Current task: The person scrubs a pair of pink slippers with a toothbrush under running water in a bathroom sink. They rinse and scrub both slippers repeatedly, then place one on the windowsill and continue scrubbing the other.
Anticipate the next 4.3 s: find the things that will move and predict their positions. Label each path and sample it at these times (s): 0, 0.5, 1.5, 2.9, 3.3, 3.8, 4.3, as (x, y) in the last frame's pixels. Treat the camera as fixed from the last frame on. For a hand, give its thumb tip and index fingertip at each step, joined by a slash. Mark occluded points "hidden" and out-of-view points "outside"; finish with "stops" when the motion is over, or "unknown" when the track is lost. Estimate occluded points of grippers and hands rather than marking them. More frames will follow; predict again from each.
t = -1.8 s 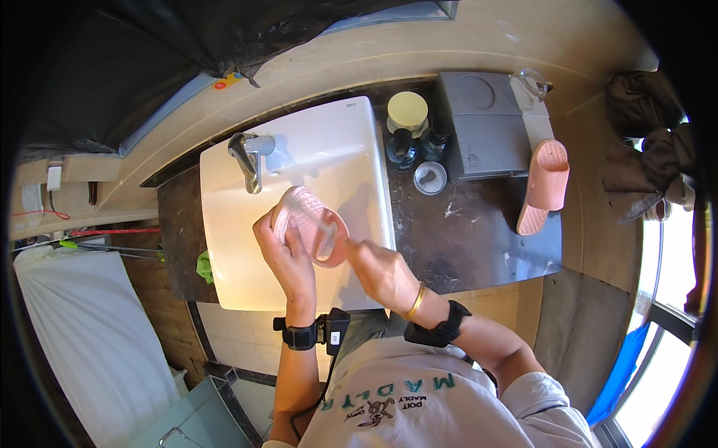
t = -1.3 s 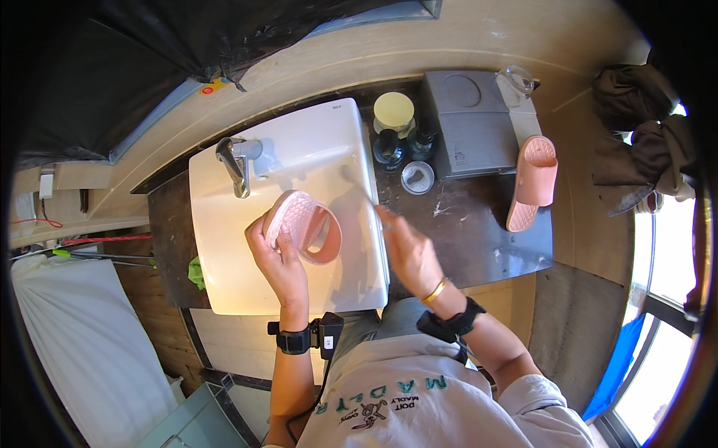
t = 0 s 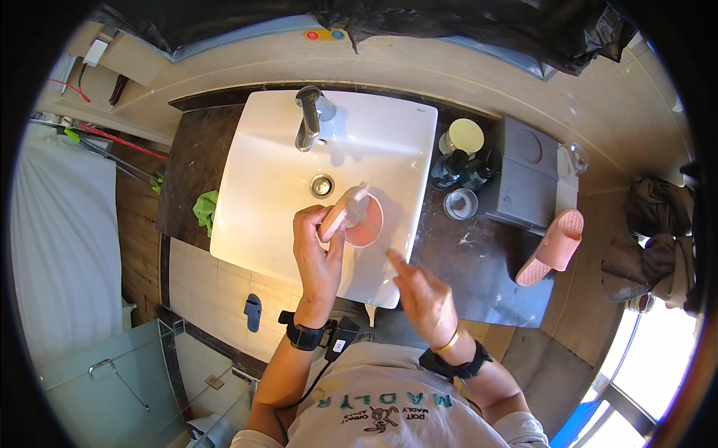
pink slipper: (352, 214) (344, 217) (310, 221) hidden (312, 217) (311, 215) (318, 215)
grey toothbrush: (375, 235) (358, 224) (307, 231) (303, 224) (296, 234) (291, 235) (313, 230)
left hand: (340, 226)/(326, 211) (328, 229)/(314, 215) (279, 235)/(261, 224) unknown
right hand: (402, 288)/(392, 256) (386, 283)/(376, 250) (342, 277)/(330, 243) (334, 272)/(325, 240) (330, 280)/(322, 247) (335, 281)/(318, 251) (354, 279)/(342, 243)

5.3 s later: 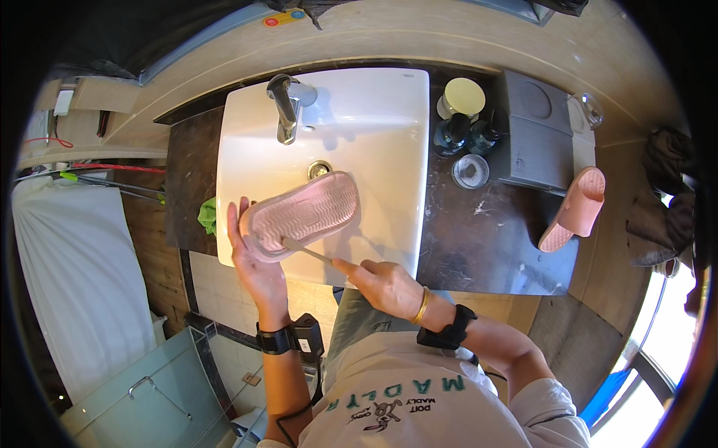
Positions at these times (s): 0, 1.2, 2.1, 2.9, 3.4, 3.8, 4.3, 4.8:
pink slipper: (301, 215) (312, 205) (326, 199) (309, 207) (305, 211) (307, 213) (308, 209) (303, 207)
grey toothbrush: (309, 252) (308, 228) (473, 174) (312, 239) (304, 248) (311, 233) (307, 232) (316, 220)
left hand: (234, 237)/(236, 204) (250, 210)/(268, 180) (276, 196)/(292, 170) (254, 219)/(273, 189) (244, 225)/(264, 195) (246, 227)/(266, 196) (244, 226)/(263, 195) (240, 222)/(258, 191)
right hand: (361, 280)/(341, 255) (347, 267)/(333, 238) (482, 189)/(479, 184) (350, 267)/(332, 236) (340, 268)/(325, 243) (339, 263)/(325, 238) (335, 261)/(322, 235) (343, 250)/(332, 225)

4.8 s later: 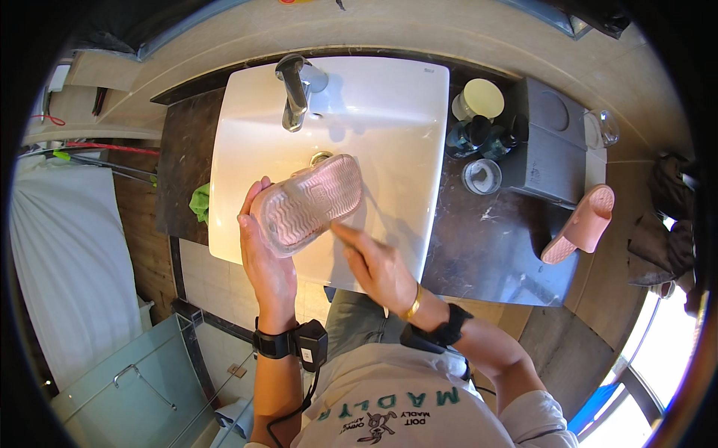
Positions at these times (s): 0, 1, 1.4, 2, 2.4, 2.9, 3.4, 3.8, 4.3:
pink slipper: (309, 203) (308, 202) (309, 206) (313, 192) (325, 188) (344, 174) (364, 163) (363, 164) (357, 162)
grey toothbrush: (321, 217) (314, 261) (327, 265) (327, 263) (355, 259) (387, 219) (487, 178) (495, 188) (388, 225)
left hand: (237, 216)/(258, 181) (234, 213)/(258, 182) (236, 222)/(256, 192) (263, 234)/(283, 209) (276, 236)/(296, 205) (290, 239)/(305, 205) (336, 221)/(339, 196) (326, 216)/(336, 193) (324, 218)/(330, 195)
right hand: (348, 252)/(338, 224) (351, 295)/(338, 268) (366, 301)/(354, 276) (371, 300)/(355, 278) (388, 291)/(379, 266) (417, 267)/(414, 242) (493, 200)/(492, 189) (504, 208)/(501, 191) (421, 269)/(417, 240)

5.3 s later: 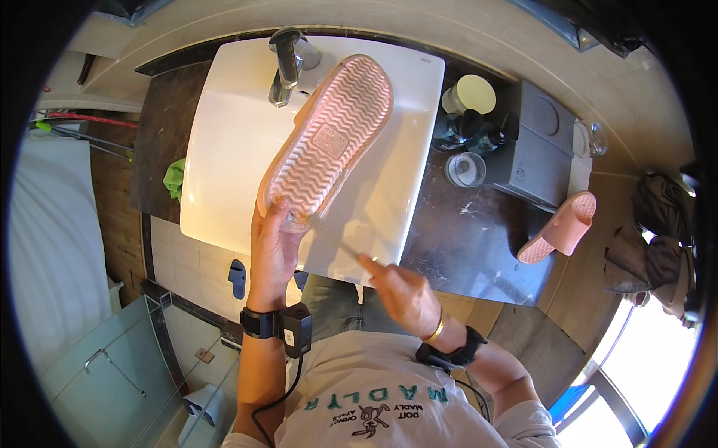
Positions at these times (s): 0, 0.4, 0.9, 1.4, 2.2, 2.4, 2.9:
pink slipper: (328, 141) (335, 143) (336, 143) (336, 140) (349, 142) (346, 135) (366, 140)
grey toothbrush: (339, 242) (361, 219) (360, 231) (337, 247) (329, 244) (340, 246) (323, 233)
left hand: (282, 197)/(290, 173) (288, 201)/(295, 176) (289, 203)/(295, 178) (284, 201)/(292, 177) (280, 194)/(306, 169) (266, 191)/(304, 167) (270, 193)/(312, 171)
right hand: (378, 277)/(366, 248) (387, 278)/(379, 251) (391, 274)/(385, 243) (381, 282)/(370, 254) (381, 292)/(360, 265) (382, 287)/(364, 258) (376, 282)/(356, 249)

